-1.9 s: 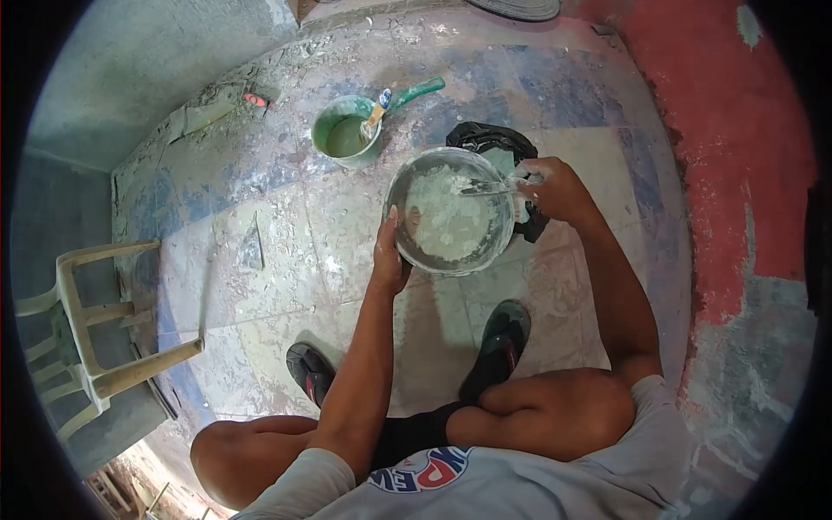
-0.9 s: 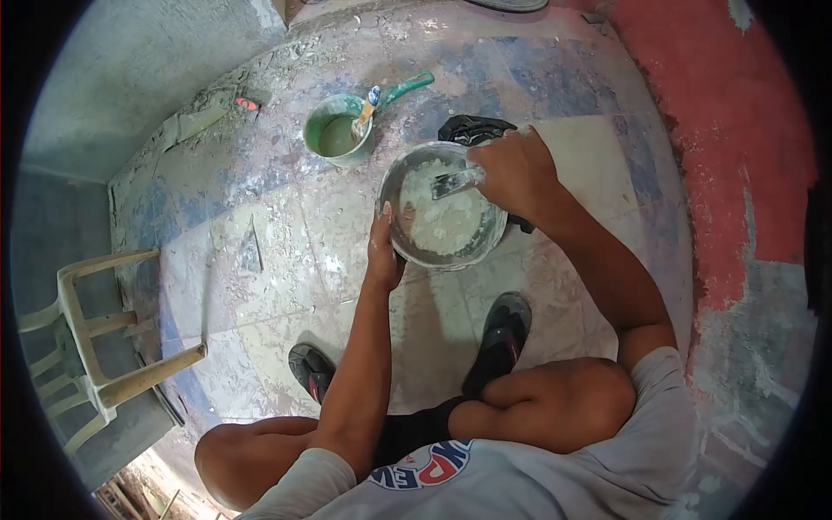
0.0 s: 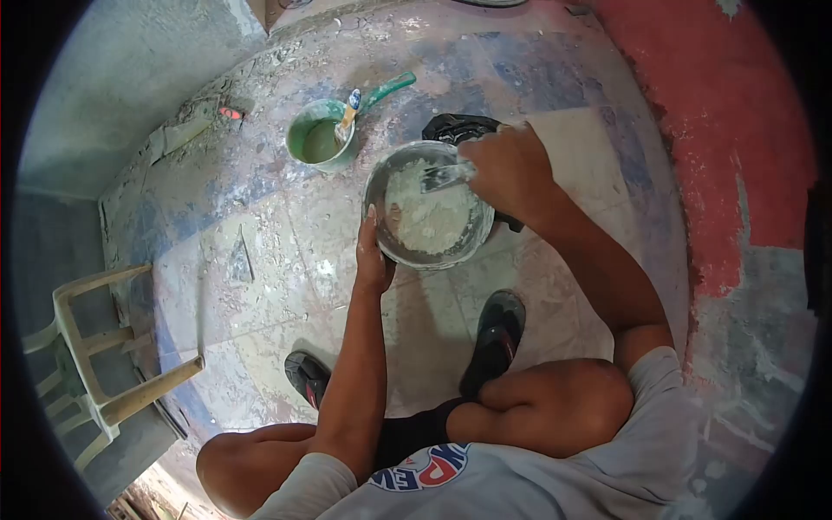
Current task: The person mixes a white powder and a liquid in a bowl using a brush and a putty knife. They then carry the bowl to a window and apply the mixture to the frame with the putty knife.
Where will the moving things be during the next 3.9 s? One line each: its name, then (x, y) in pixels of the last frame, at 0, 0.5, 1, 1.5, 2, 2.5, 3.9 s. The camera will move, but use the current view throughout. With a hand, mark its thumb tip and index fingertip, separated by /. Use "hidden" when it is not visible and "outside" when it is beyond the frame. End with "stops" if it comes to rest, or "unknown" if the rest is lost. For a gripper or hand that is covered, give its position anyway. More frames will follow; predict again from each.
round mixing bowl: (429, 204) (427, 205) (426, 205) (421, 202) (416, 198) (417, 196) (396, 197)
metal putty knife: (458, 173) (454, 180) (461, 170) (474, 182) (453, 177) (449, 178) (510, 179)
left hand: (369, 211)/(387, 199) (365, 213)/(386, 199) (367, 210)/(387, 198) (357, 211)/(377, 196) (358, 210)/(377, 195) (359, 212)/(374, 196) (338, 215)/(357, 197)
right hand: (479, 162)/(478, 164) (475, 170)/(473, 173) (484, 159)/(481, 159) (500, 170)/(495, 168) (469, 184)/(472, 182) (466, 183)/(470, 185) (520, 188)/(512, 177)

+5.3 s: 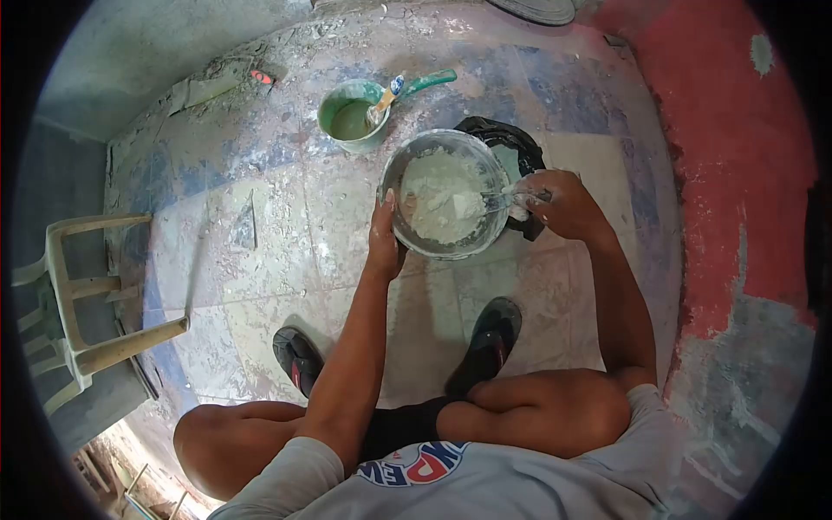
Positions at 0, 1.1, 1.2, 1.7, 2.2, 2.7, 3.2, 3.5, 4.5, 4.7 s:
round mixing bowl: (445, 194) (457, 205) (456, 206) (450, 201) (453, 203) (452, 202) (446, 199) (442, 197) (427, 188) (426, 191)
metal putty knife: (506, 199) (473, 187) (473, 188) (485, 200) (488, 174) (499, 175) (501, 195) (496, 206) (525, 183) (519, 189)
right hand: (528, 203)/(524, 188) (494, 184)/(486, 171) (494, 187)/(485, 174) (508, 198)/(497, 183) (510, 177)/(500, 164) (523, 178)/(517, 161) (529, 197)/(519, 182) (523, 208)/(513, 191) (542, 190)/(540, 180) (532, 196)/(530, 184)

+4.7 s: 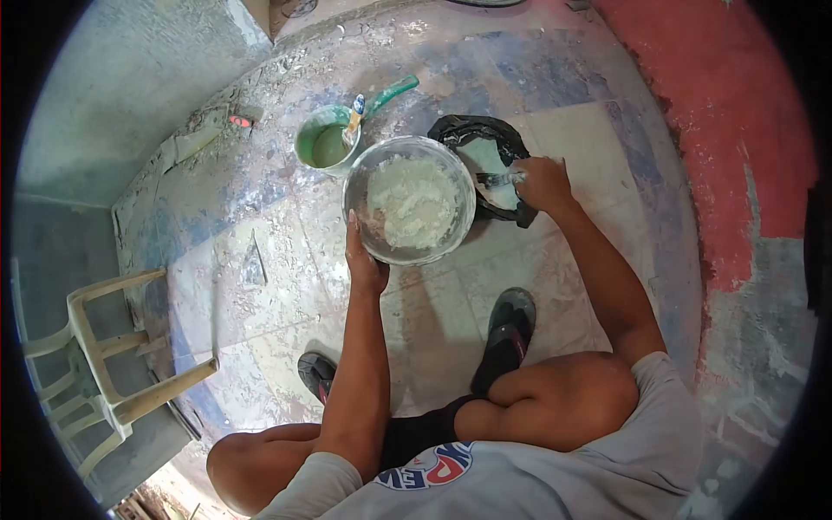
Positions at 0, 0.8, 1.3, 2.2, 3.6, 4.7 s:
round mixing bowl: (408, 200) (415, 199) (431, 205) (427, 205) (433, 206) (417, 190)
metal putty knife: (504, 178) (506, 164) (446, 181) (454, 171) (436, 187) (408, 219)
left hand: (348, 216)/(366, 199) (353, 217)/(371, 201) (365, 217)/(385, 203) (366, 217)/(384, 202) (371, 218)/(386, 203) (358, 220)/(374, 201)
right hand: (518, 182)/(515, 171) (530, 167)/(529, 153) (470, 182)/(463, 161) (475, 170)/(470, 154) (457, 183)/(449, 169) (432, 216)/(435, 218)

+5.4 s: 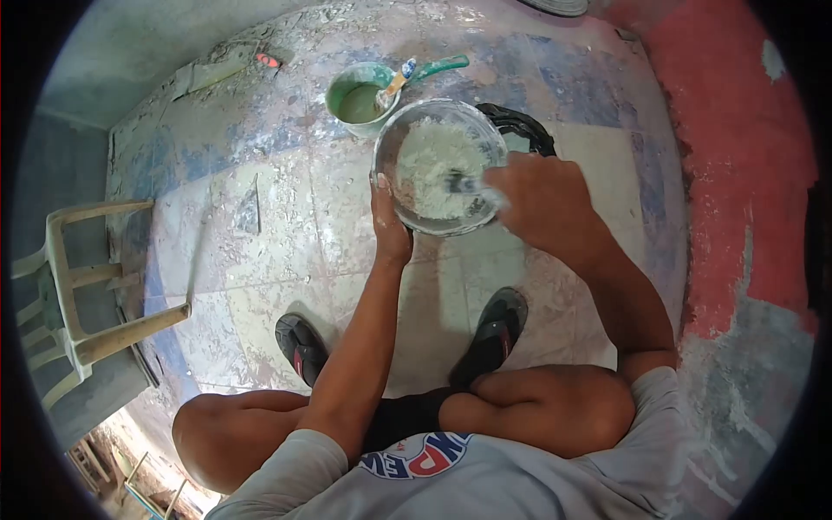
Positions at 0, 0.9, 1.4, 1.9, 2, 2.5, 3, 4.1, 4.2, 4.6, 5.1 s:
round mixing bowl: (439, 166) (449, 170) (469, 182) (465, 179) (464, 180) (458, 176) (420, 151) hidden hidden hidden hidden
metal putty knife: (481, 190) (529, 163) (483, 181) (466, 180) (460, 171) (455, 183) (475, 156) hidden hidden hidden hidden
left hand: (378, 182)/(391, 165) (410, 199)/(411, 185) (407, 183)/(420, 178) (398, 182)/(415, 171) (395, 183)/(414, 174) (391, 182)/(410, 170) (348, 174)/(369, 154) unknown
right hand: (513, 191)/(508, 190) (553, 178)/(559, 156) (504, 194)/(500, 174) (491, 191)/(489, 182) (485, 181)/(483, 178) (485, 193)/(480, 188) (510, 179)/(499, 148) unknown

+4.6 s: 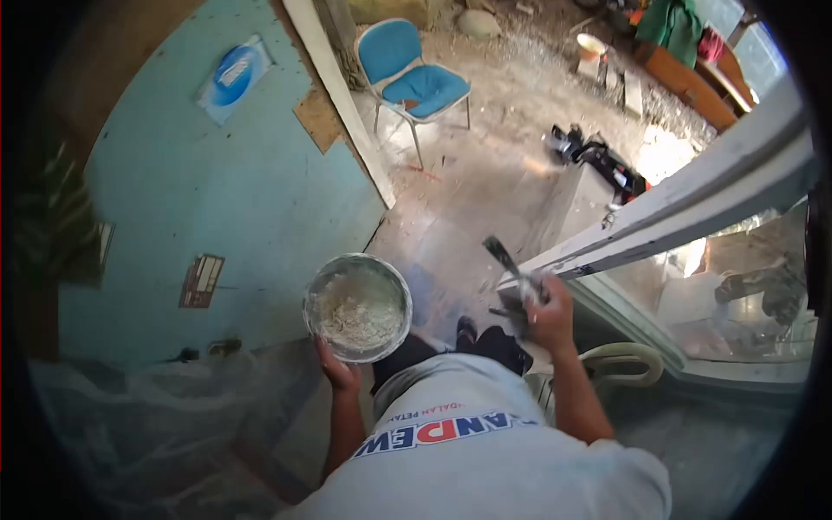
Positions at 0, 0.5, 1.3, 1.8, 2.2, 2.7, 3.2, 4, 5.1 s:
round mixing bowl: (358, 307) (368, 172) (462, 101) (575, 123) (595, 127) (590, 133) (588, 163) (594, 179) (641, 195)
metal putty knife: (517, 274) (534, 146) (507, 104) (557, 135) (563, 134) (554, 140) (552, 166) (570, 193) (599, 198)
left hand: (318, 336)/(323, 316) (342, 188)/(336, 173) (428, 102)/(435, 98) (545, 101)/(562, 98) (576, 101)/(605, 103) (578, 106)/(611, 119) (580, 132)/(607, 144) (582, 143)/(598, 154) (643, 149)/(648, 169)
right hand: (526, 297)/(531, 283) (536, 160)/(535, 154) (494, 118)/(507, 114) (547, 136)/(555, 145) (556, 131)/(558, 141) (544, 137)/(549, 146) (537, 163)/(548, 170) (551, 194)/(562, 197) (572, 187)/(589, 196)

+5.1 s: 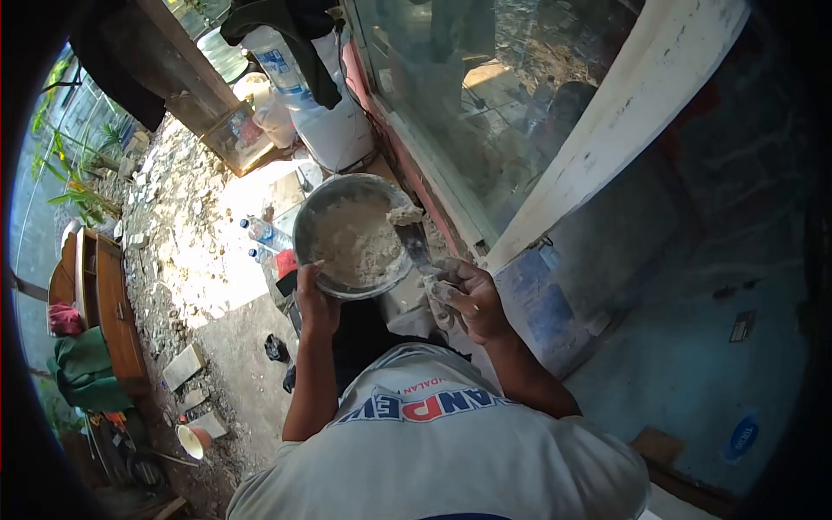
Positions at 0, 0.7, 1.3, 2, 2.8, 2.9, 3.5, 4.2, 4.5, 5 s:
round mixing bowl: (356, 235) (334, 191) (299, 218) (348, 198) (371, 236) (370, 236) (364, 237) (356, 229) (363, 237) (349, 217)
metal putty knife: (424, 260) (411, 199) (414, 207) (378, 137) (385, 98) (382, 95) (369, 83) (370, 89) (372, 90) (376, 105)
left hand: (311, 263)/(321, 247) (300, 216)/(308, 209) (268, 245)/(278, 236) (321, 212)/(325, 209) (345, 254)/(342, 248) (343, 252)/(340, 248) (329, 253)/(332, 250) (324, 241)/(331, 240) (329, 254)/(333, 251) (318, 228)/(327, 227)
right hand: (440, 290)/(429, 271) (422, 221)/(414, 205) (423, 226)/(416, 213) (378, 144)/(381, 139) (390, 93)/(391, 88) (387, 91)/(388, 87) (370, 89)/(373, 83) (372, 90)/(377, 85) (373, 90)/(377, 84) (381, 108)/(380, 101)

